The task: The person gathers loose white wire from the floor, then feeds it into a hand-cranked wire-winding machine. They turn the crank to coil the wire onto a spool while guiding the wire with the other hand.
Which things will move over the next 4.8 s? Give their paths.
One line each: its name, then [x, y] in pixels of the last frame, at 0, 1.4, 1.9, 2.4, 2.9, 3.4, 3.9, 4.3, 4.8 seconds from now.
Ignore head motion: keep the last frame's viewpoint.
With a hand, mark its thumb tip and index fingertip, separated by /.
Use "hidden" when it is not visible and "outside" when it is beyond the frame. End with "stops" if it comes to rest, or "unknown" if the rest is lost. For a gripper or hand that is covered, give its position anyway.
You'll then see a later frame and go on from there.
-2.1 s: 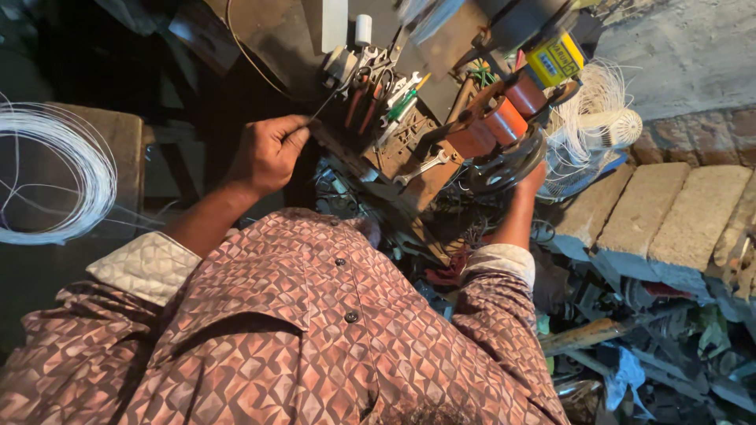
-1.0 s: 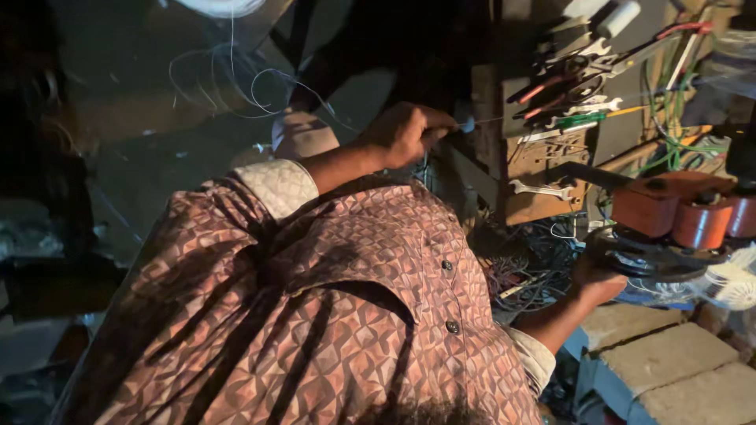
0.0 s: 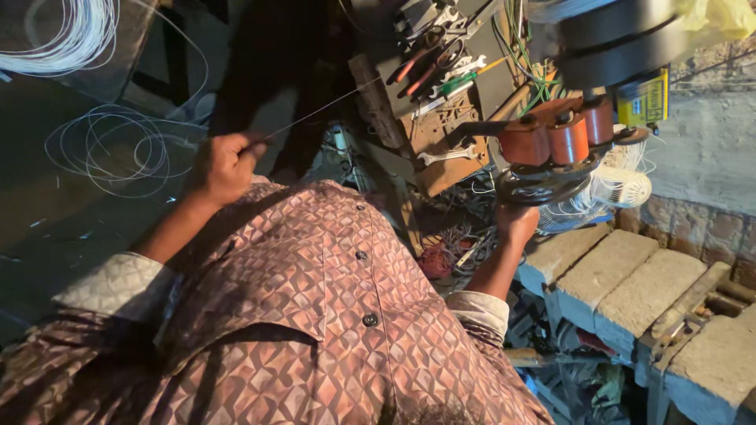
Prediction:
loose white wire strand: [295, 123] [286, 91] [294, 94] [329, 100] [331, 100] [352, 83] [372, 75] [371, 48] [345, 61]
black crank wheel with handle: [543, 183] [546, 191] [541, 189] [540, 186] [537, 189] [535, 187] [532, 183] [529, 186] [523, 188]
stepped winding spool with white wire: [614, 35] [507, 25] [581, 26] [607, 11] [549, 19] [543, 14] [529, 16] [513, 34] [481, 31]
left hand: [263, 146]/[266, 141] [212, 133]/[219, 127] [228, 137]/[237, 129] [265, 145]/[276, 135] [273, 138]/[283, 128] [310, 107]/[311, 107] [364, 55]/[365, 54] [365, 51]/[368, 43] [336, 62]/[337, 54]
right hand: [500, 189]/[515, 188] [538, 197]/[548, 207] [552, 199]/[557, 200] [561, 175]/[565, 179] [517, 173]/[528, 170] [499, 201]/[508, 199] [521, 207]/[525, 213] [538, 201]/[544, 199] [528, 197]/[536, 203]

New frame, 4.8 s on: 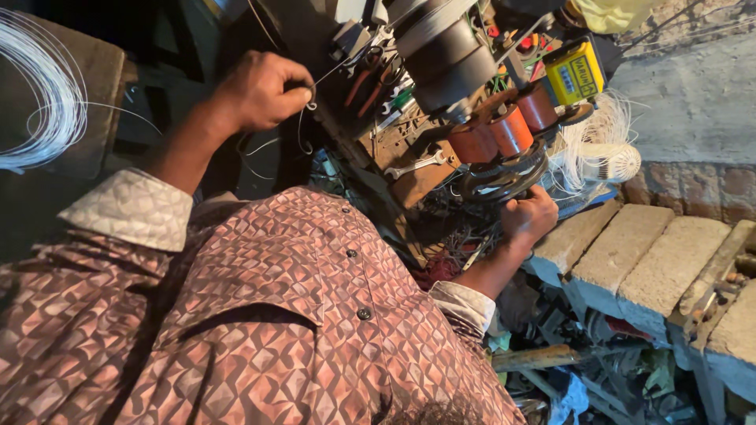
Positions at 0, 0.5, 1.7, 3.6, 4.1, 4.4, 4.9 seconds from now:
loose white wire strand: [317, 90] [299, 91] [293, 148] [403, 237] [335, 203] [294, 200] [204, 193]
black crank wheel with handle: [503, 178] [521, 157] [469, 177] stops
left hand: [308, 92]/[310, 85] [285, 104]/[288, 101] [278, 155]/[279, 151] unknown
right hand: [512, 186]/[521, 190] [525, 186]/[527, 186] [298, 160]/[286, 160] [468, 308]/[489, 261] [403, 278]/[396, 278] [362, 253]/[368, 245] [458, 216]/[460, 211]

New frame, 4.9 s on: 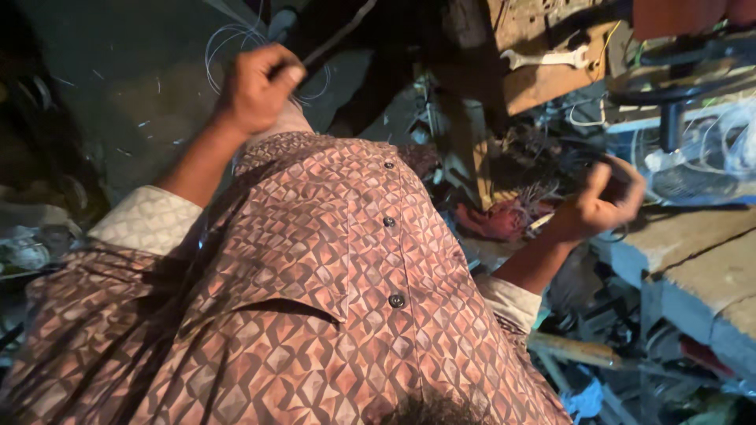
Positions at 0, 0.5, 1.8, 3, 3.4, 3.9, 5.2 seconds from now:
loose white wire strand: [325, 47] [365, 90] hidden hidden hidden hidden outside
black crank wheel with handle: [685, 80] [685, 80] [685, 80] [685, 80] [685, 80] [685, 80] [687, 141]
left hand: [297, 72]/[297, 73] [337, 91]/[334, 67] outside unknown
right hand: [600, 163]/[605, 158] [386, 70]/[378, 74] [459, 239]/[443, 241] [508, 287]/[504, 286] [408, 232]/[403, 235] [301, 149]/[329, 121] [690, 177]/[710, 172]

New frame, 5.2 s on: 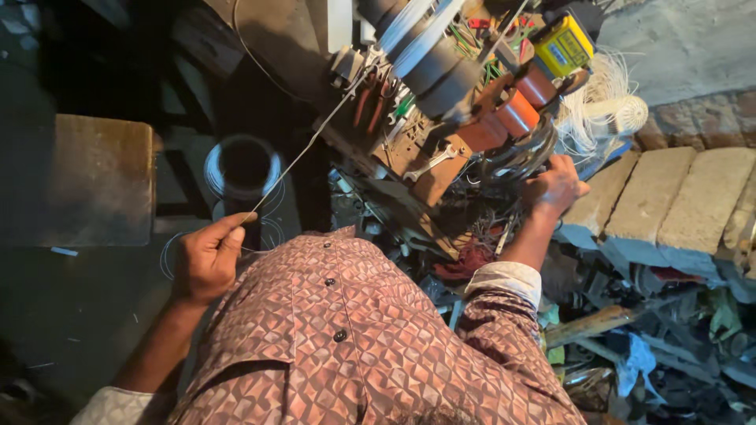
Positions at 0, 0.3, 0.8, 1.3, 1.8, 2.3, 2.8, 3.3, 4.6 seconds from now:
loose white wire strand: [289, 169] [297, 165] [301, 157] [303, 157] [297, 148] [302, 145] [308, 131] [314, 114] [307, 145]
stepped winding spool with white wire: [419, 50] [432, 35] [451, 17] [464, 16] outside [497, 13] [492, 24] [472, 26] [418, 53]
left hand: [241, 228]/[250, 213] [248, 228]/[258, 212] [254, 216]/[265, 199] [265, 205]/[274, 190] [261, 195]/[270, 180] [269, 188]/[278, 174] [281, 164]/[283, 159] [289, 145]/[294, 136] [282, 176]/[282, 169]
right hand: [536, 169]/[542, 162] [543, 144]/[550, 149] [516, 136]/[530, 131] [503, 181]/[510, 180] [543, 151]/[547, 150] [526, 133]/[534, 128] [492, 172]/[503, 171] [518, 174]/[521, 167] [534, 126]/[536, 129]

